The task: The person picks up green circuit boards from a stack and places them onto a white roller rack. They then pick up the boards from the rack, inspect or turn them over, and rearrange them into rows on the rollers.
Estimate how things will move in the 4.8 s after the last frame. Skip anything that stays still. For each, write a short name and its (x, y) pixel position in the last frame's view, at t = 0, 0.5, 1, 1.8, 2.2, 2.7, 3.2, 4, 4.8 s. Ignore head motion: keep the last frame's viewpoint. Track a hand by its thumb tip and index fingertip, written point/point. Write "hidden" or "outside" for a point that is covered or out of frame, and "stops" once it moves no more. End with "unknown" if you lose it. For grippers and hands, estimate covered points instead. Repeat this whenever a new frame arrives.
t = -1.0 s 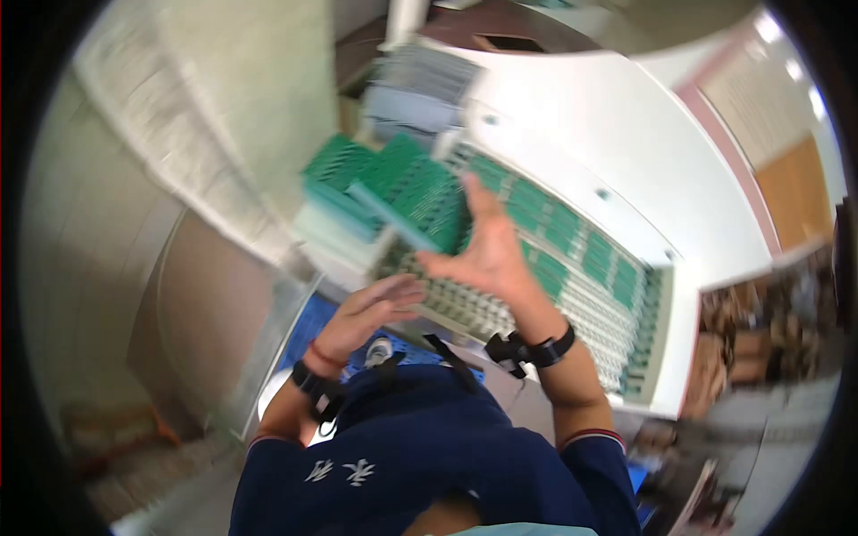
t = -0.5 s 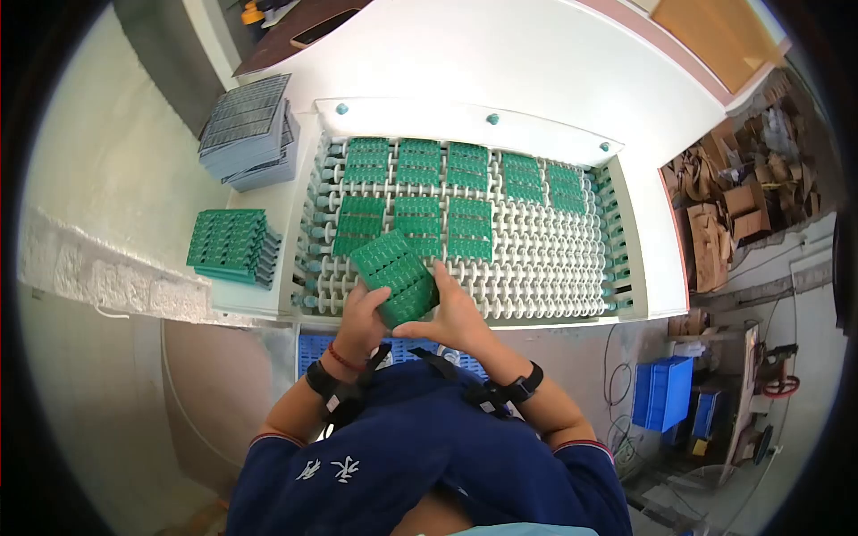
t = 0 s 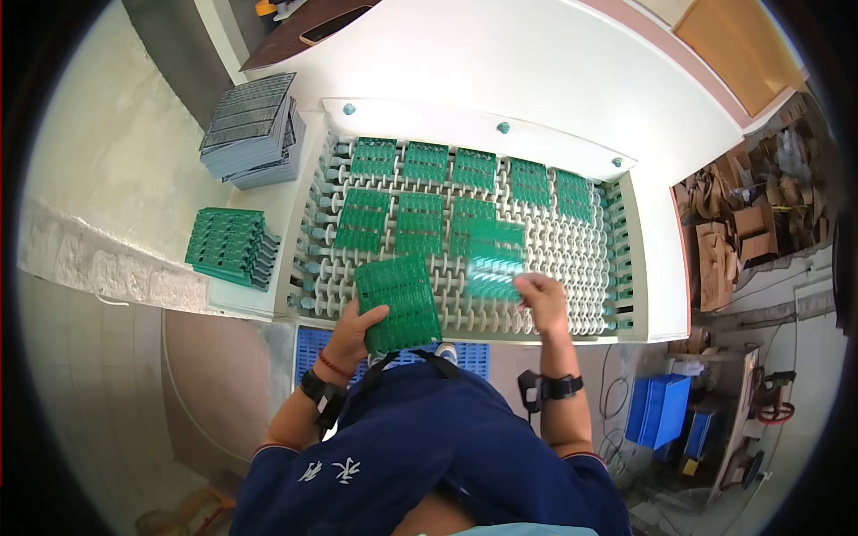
bunch of green circuit boards: (398, 304) (402, 312) (386, 323) (318, 370) (338, 348) (338, 341) (362, 335) (387, 332) (370, 341)
green circuit board: (496, 260) (519, 224) stops
green circuit board: hidden hidden (571, 251) (550, 233) stops
green circuit board: hidden hidden hidden (347, 306) (347, 273) stops
green circuit board: hidden hidden hidden hidden hidden (422, 305) (469, 271) stops
green circuit board: hidden hidden hidden hidden hidden hidden hidden (544, 283) (534, 215)
left hand: (385, 308)/(394, 287) (389, 318)/(395, 301) (375, 325)/(385, 307) (301, 381)/(313, 355) (324, 355)/(335, 332) (329, 346)/(339, 326) (351, 341)/(362, 322) (369, 339)/(382, 316) (348, 348)/(367, 325)
right hand: (517, 279)/(514, 282) (494, 287)/(505, 278) (584, 273)/(580, 274) (372, 327)/(375, 331) (371, 346)/(378, 353) (465, 305)/(466, 318) (435, 324)/(438, 307) (555, 304)/(563, 309) (597, 298)/(593, 298)

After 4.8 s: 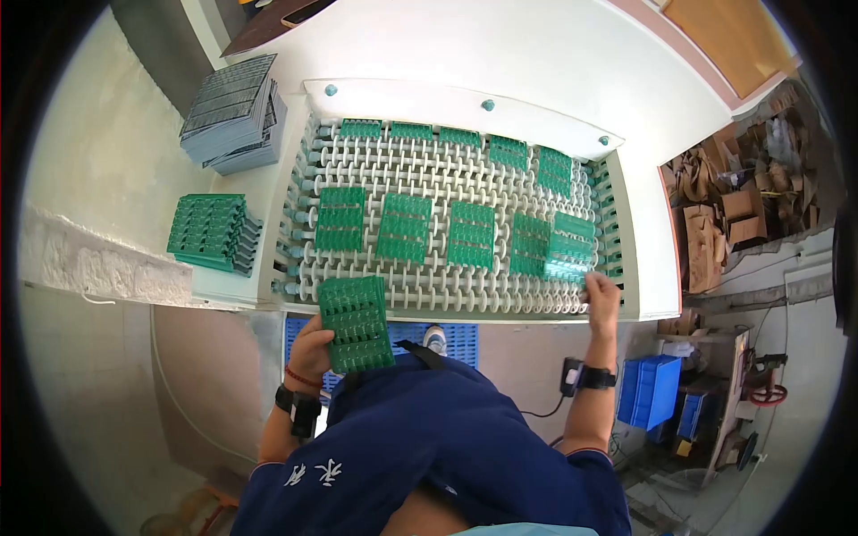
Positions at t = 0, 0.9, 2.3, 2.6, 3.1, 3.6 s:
bunch of green circuit boards: (355, 323) (333, 335) (318, 330) (345, 314) (359, 318) (393, 307)
green circuit board: (571, 248) (463, 254) stops
green circuit board: hidden (386, 300) (332, 249) stops
green circuit board: hidden hidden (431, 273) (452, 257) stops
left hand: (333, 332)/(352, 307) (322, 345)/(336, 321) (301, 337)/(316, 316) (333, 322)/(345, 303) (338, 318)/(358, 302) (377, 308)/(387, 293)
right hand: (587, 276)/(582, 275) (408, 328)/(415, 335) (451, 280)/(458, 290) (433, 304)/(444, 296) (535, 281)/(539, 283) (436, 315)/(438, 317)

